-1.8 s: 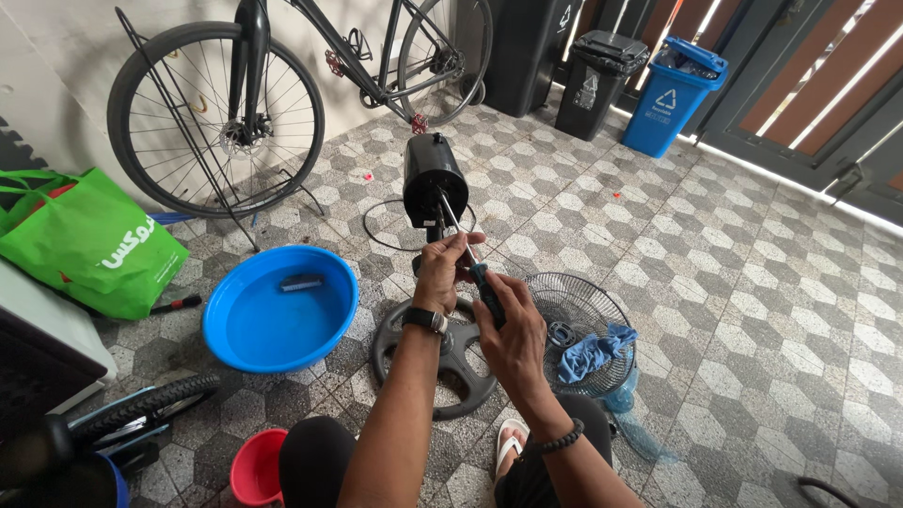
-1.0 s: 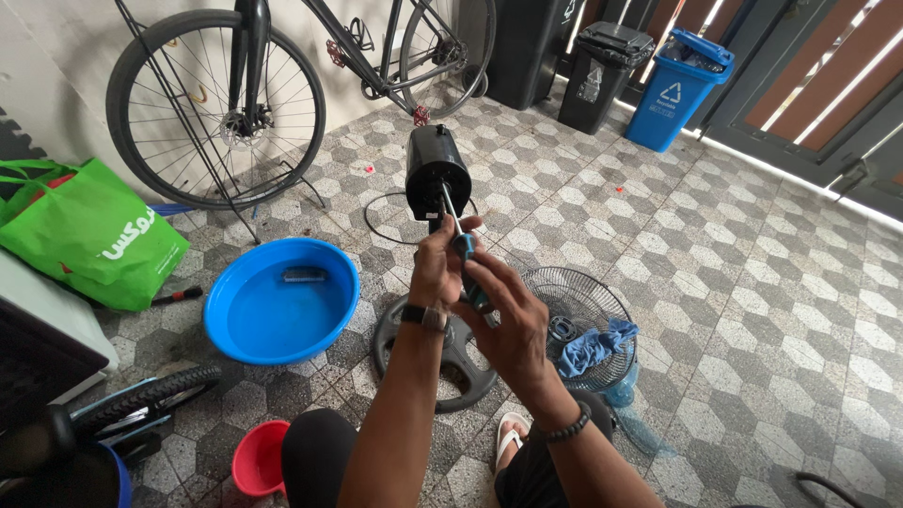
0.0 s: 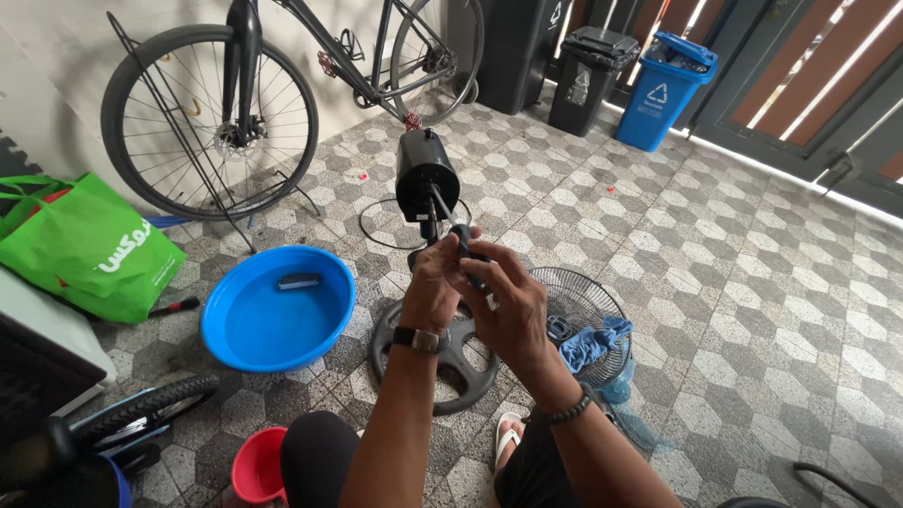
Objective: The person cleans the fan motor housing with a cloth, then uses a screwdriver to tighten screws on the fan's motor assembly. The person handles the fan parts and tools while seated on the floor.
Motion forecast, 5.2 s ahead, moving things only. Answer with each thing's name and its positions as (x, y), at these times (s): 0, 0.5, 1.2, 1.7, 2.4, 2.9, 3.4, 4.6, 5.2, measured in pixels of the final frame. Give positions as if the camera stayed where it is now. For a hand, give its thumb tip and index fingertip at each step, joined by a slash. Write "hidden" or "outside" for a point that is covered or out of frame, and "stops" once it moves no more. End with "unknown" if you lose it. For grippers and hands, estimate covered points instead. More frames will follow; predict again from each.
screwdriver with blue and black handle: (460, 237) (456, 253) (459, 251) (458, 244) (464, 240) (472, 231) (475, 232) (453, 237) (660, 430)
black pedestal fan stand with motor: (427, 223) (427, 223) (427, 223) (427, 223) (427, 223) (437, 231) (442, 230) (442, 233) (441, 265)
left hand: (446, 241)/(469, 239) (448, 233)/(469, 238) (442, 234)/(464, 245) (442, 247)/(467, 243) (451, 237)/(473, 238) (412, 159)/(413, 149) (427, 187)/(413, 169) (441, 214)/(422, 203) (514, 335)/(500, 334)
right hand: (456, 278)/(465, 263) (456, 309)/(460, 278) (459, 317)/(453, 291) (451, 308)/(469, 269) (464, 290)/(471, 266) (477, 279)/(480, 245) (479, 272)/(478, 229) (466, 275)/(461, 242) (689, 454)/(689, 448)

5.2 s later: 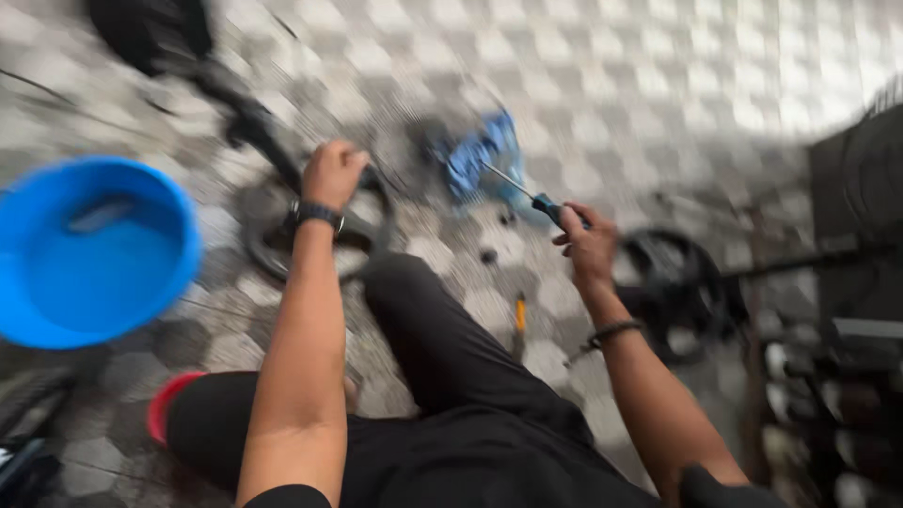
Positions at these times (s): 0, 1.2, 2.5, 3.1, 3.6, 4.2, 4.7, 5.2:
screwdriver with blue and black handle: (536, 200) (548, 246) (414, 255) (354, 250) (350, 211) (354, 216) (291, 155) (263, 127)
left hand: (364, 159)/(349, 163) (426, 165)/(423, 168) (261, 229)/(271, 222) (204, 222)/(216, 210) (201, 164)/(215, 164) (226, 164)/(235, 171) (165, 39)/(196, 43) (152, 14)/(179, 14)
right hand: (565, 212)/(563, 205) (562, 254)/(563, 246) (470, 272)/(457, 245) (397, 264)/(386, 242) (407, 222)/(394, 204) (407, 244)/(397, 208) (317, 224)/(317, 177) (271, 195)/(271, 149)

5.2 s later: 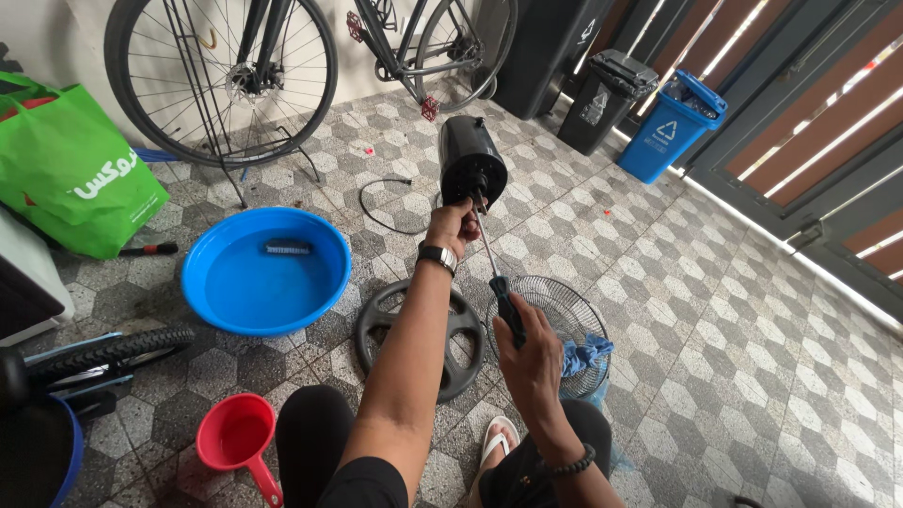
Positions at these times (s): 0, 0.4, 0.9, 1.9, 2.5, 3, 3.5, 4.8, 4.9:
screwdriver with blue and black handle: (497, 278) (492, 265) (484, 261) (488, 256) (493, 259) (491, 266) (485, 260) (490, 265) (490, 267)
left hand: (468, 197)/(481, 203) (465, 193)/(478, 200) (478, 221)/(484, 231) (485, 226)/(488, 243) (490, 235)/(496, 248) (495, 232)/(490, 244) (484, 233)/(492, 245) (485, 246)/(493, 258) (488, 242)/(490, 258)
right hand: (497, 319)/(514, 294) (490, 302)/(509, 275) (501, 287)/(504, 263) (492, 308)/(511, 263) (512, 289)/(510, 269) (492, 299)/(503, 267) (494, 307)/(502, 274) stops

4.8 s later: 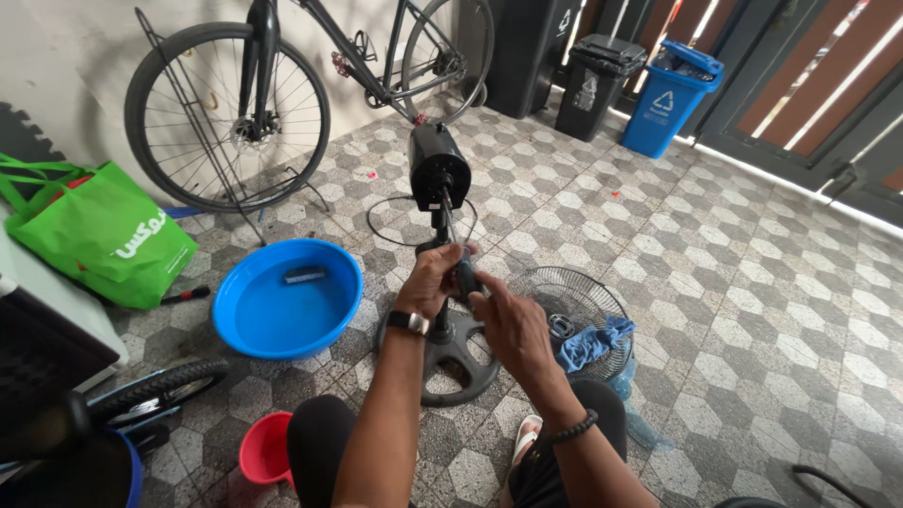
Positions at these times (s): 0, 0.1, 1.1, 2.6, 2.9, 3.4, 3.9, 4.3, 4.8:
screwdriver with blue and black handle: (463, 261) (463, 263) (462, 258) (570, 323) (552, 391) (528, 379) (551, 368) (549, 350) (515, 326)
left hand: (456, 244)/(469, 255) (460, 241)/(467, 256) (454, 240)/(470, 254) (495, 309)/(492, 315) (445, 331)/(439, 337) (447, 363)/(442, 367) (453, 332)/(455, 337) (460, 287)/(476, 295) (445, 257)/(452, 255)
right hand: (475, 297)/(477, 272) (471, 301)/(476, 272) (466, 307)/(472, 278) (581, 352)/(585, 333) (554, 398)/(557, 389) (528, 384)/(533, 379) (560, 384)/(561, 369) (584, 385)/(577, 352) (545, 369)/(541, 336)

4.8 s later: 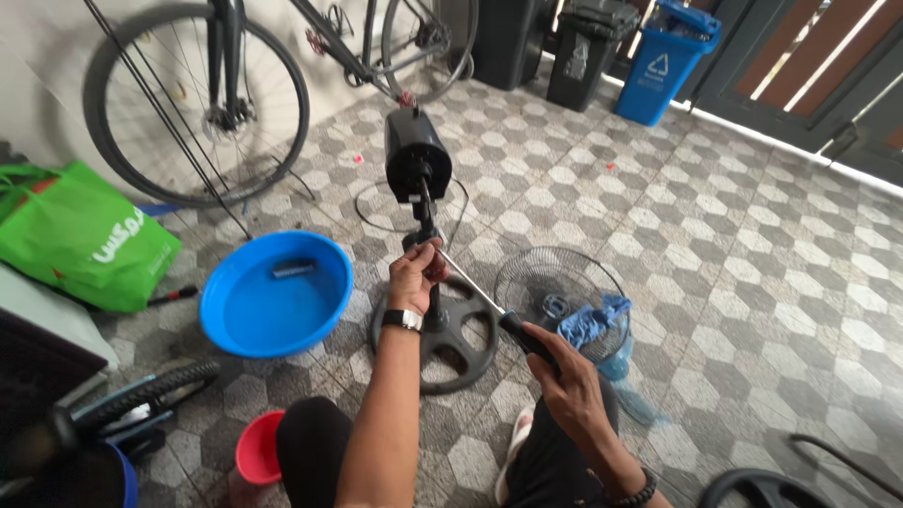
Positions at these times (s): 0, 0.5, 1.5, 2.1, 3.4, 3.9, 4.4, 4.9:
screwdriver with blue and black handle: (502, 315) (511, 315) (485, 263) (472, 252) (473, 230) (478, 232) (467, 256) (471, 242)
left hand: (430, 246)/(438, 243) (437, 237)/(442, 241) (457, 202)/(469, 206) (445, 198)/(457, 204) (450, 220)/(477, 225) (462, 222)/(479, 232) (467, 221)/(480, 238) (460, 228)/(475, 239)
right hand: (532, 361)/(528, 326) (542, 360)/(537, 328) (491, 312)/(504, 274) (478, 294)/(489, 263) (479, 279)/(497, 271) (498, 268)/(511, 282) (469, 305)/(472, 265) (476, 288)/(484, 257)

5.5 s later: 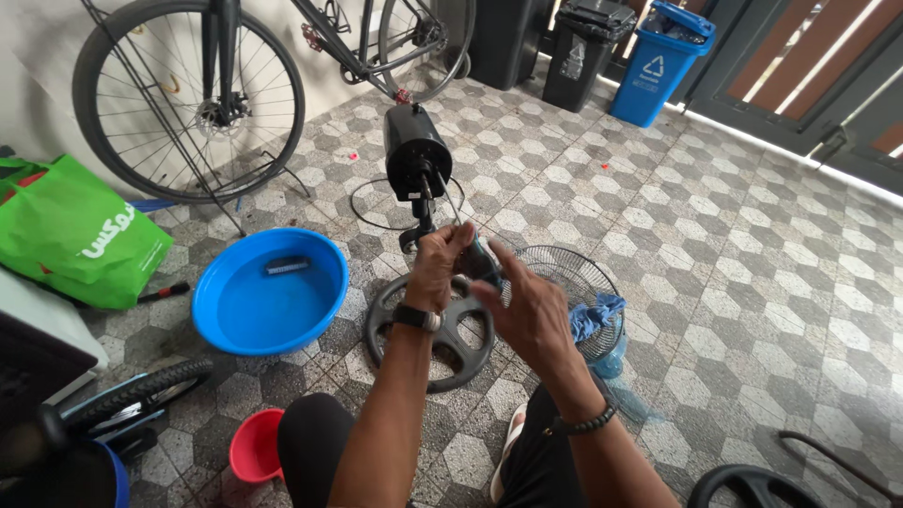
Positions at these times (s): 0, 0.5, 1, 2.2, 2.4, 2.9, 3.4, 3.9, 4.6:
screwdriver with blue and black handle: (473, 246) (472, 244) (477, 236) (613, 310) (597, 403) (569, 373) (624, 340) (678, 380) (739, 468)
black pedestal fan stand with motor: (422, 214) (422, 214) (422, 214) (422, 214) (453, 232) (433, 229) (406, 212) (392, 224) (386, 252)
round wire fan grille: (573, 294) (573, 294) (573, 294) (573, 294) (573, 294) (575, 281) (592, 275) (644, 298) (706, 348)
blue cloth: (595, 316) (595, 316) (595, 316) (595, 316) (595, 316) (599, 311) (616, 300) (674, 329) (737, 392)
left hand: (467, 224)/(477, 237) (463, 226)/(474, 235) (464, 224)/(480, 236) (445, 279)/(445, 283) (431, 295)/(407, 289) (423, 278)/(417, 271) (399, 234)/(392, 223) (390, 235)/(384, 224) (373, 300)/(364, 305)
right hand: (480, 285)/(495, 245) (471, 296)/(482, 253) (482, 280)/(496, 246) (602, 349)/(614, 345) (590, 424)/(598, 429) (558, 385)/(560, 386) (609, 351)/(619, 354) (665, 395)/(673, 399) (713, 469)/(725, 476)

